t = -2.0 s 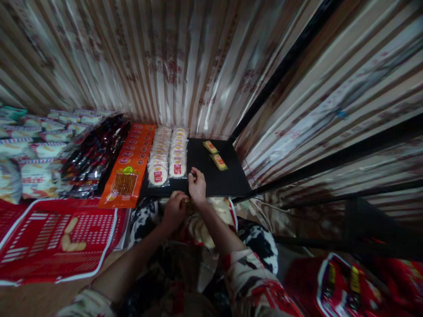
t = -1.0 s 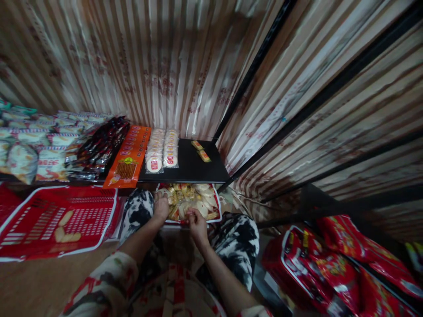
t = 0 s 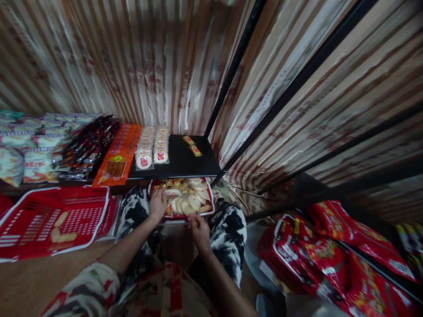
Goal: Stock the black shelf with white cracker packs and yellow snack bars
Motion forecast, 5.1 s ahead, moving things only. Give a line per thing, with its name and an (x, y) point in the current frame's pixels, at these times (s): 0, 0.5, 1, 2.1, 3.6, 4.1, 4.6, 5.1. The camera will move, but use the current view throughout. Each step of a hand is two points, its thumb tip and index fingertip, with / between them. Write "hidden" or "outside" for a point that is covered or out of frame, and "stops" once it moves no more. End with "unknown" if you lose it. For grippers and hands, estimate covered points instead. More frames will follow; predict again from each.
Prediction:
white round cracker pack with red label: (172, 193) (172, 198) (172, 200) (172, 186) (162, 161) stops
left hand: (163, 195)/(167, 192) (162, 198)/(166, 197) (161, 198)/(165, 199) (167, 187)/(165, 188) (161, 175)/(164, 168) (163, 175)/(163, 168) (166, 181)/(171, 177) (184, 217)/(185, 205)
right hand: (192, 220)/(189, 220) (183, 213)/(180, 215) (184, 208)/(181, 209) (176, 190)/(176, 194) (167, 161)/(168, 163) (167, 162)/(168, 160) (182, 169)/(182, 167) (192, 210)/(192, 203)

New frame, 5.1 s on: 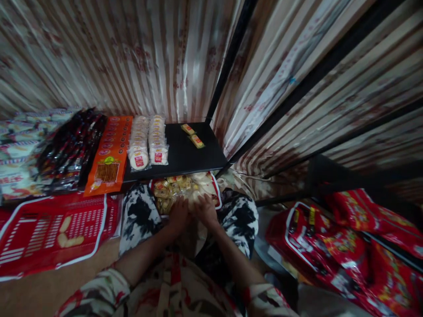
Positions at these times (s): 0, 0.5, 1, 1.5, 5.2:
white round cracker pack with red label: (192, 199) (188, 196) (184, 204) (179, 189) (156, 159)
left hand: (189, 214)/(189, 201) (185, 207)/(187, 203) (181, 200)/(181, 198) unknown
right hand: (197, 205)/(197, 198) (190, 206)/(186, 201) (184, 204)/(183, 196) (188, 188)/(188, 184) unknown

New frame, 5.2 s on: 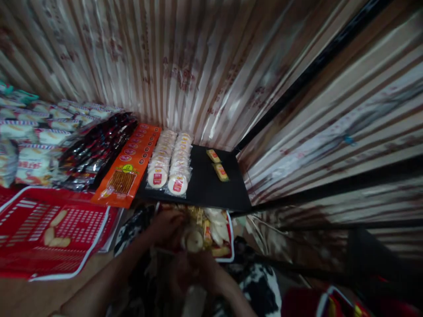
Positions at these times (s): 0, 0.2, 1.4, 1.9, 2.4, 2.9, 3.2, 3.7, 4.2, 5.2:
white round cracker pack with red label: hidden (183, 229) (154, 189) (155, 184) (157, 179) (158, 176) stops
white round cracker pack with red label: hidden hidden hidden hidden hidden hidden hidden (187, 238) (193, 240) (185, 227)
left hand: (181, 218)/(185, 220) (175, 214)/(180, 216) (157, 198)/(150, 180) (159, 192)/(154, 177) (160, 186)/(156, 172) (162, 183)/(157, 168) (160, 185)/(158, 171) (176, 228)/(182, 226) (190, 248)/(191, 239) (177, 223)/(176, 221)

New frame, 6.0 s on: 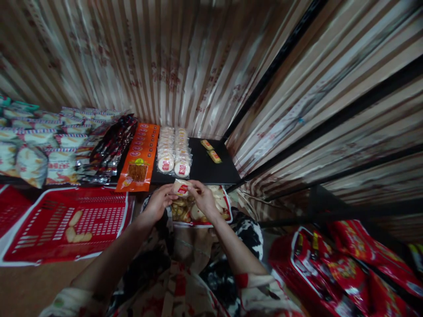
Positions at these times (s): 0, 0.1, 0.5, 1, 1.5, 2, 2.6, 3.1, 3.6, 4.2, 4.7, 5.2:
white round cracker pack with red label: (181, 188) (181, 185) (174, 181) (169, 184) (166, 177) (165, 174) (168, 166) stops
left hand: (174, 189)/(174, 186) (174, 188)/(174, 187) (170, 184)/(167, 186) (165, 184)/(167, 182) (164, 181)/(156, 169) (170, 176)/(157, 165) (172, 170)/(163, 160) (175, 171)/(166, 162) (174, 168)/(164, 162) (175, 169)/(163, 161) (173, 171)/(162, 161) (183, 187)/(186, 187)
right hand: (189, 187)/(187, 183) (188, 184)/(187, 180) (179, 183)/(181, 179) (173, 187)/(169, 175) (170, 176)/(169, 177) (176, 175)/(173, 172) (187, 176)/(182, 170) (186, 178)/(181, 170) (186, 178)/(182, 170) (185, 180)/(181, 170) (190, 183)/(186, 173) (221, 200)/(219, 194)

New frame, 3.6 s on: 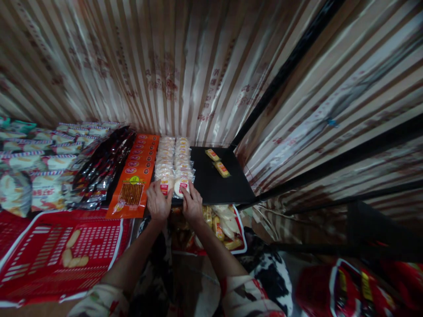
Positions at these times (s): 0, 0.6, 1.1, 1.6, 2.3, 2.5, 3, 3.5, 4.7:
white round cracker pack with red label: hidden hidden hidden hidden (216, 210) (215, 212) (210, 212) (206, 219) (194, 222)
left hand: (172, 189)/(160, 180) (172, 189)/(159, 180) (170, 192)/(157, 181) (182, 213)/(186, 212) unknown
right hand: (186, 199)/(181, 189) (186, 201)/(181, 189) (191, 206)/(186, 193) (230, 224)/(228, 215) (219, 216)/(217, 207) (220, 220)/(217, 212) (217, 219)/(213, 212) (219, 222)/(212, 217) (199, 222)/(200, 221)

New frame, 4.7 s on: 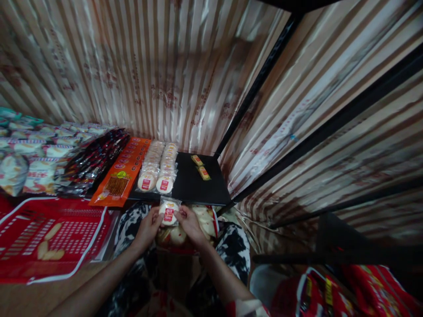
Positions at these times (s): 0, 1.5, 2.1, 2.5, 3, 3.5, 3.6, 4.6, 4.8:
white round cracker pack with red label: (169, 213) (145, 188) (147, 185) stops
left hand: (163, 214)/(163, 210) (150, 193)/(140, 181) (151, 189)/(142, 179) (151, 187)/(142, 177) (151, 188)/(142, 177) (153, 188)/(141, 176) (153, 189)/(142, 176) (166, 220)/(173, 218) (170, 220)/(174, 212)
right hand: (173, 212)/(175, 213) (165, 190)/(165, 180) (166, 191)/(167, 180) (167, 191)/(167, 181) (169, 186)/(169, 174) (180, 199)/(178, 189) (188, 208)/(184, 201) (196, 218)/(193, 219) (194, 218)/(194, 220)

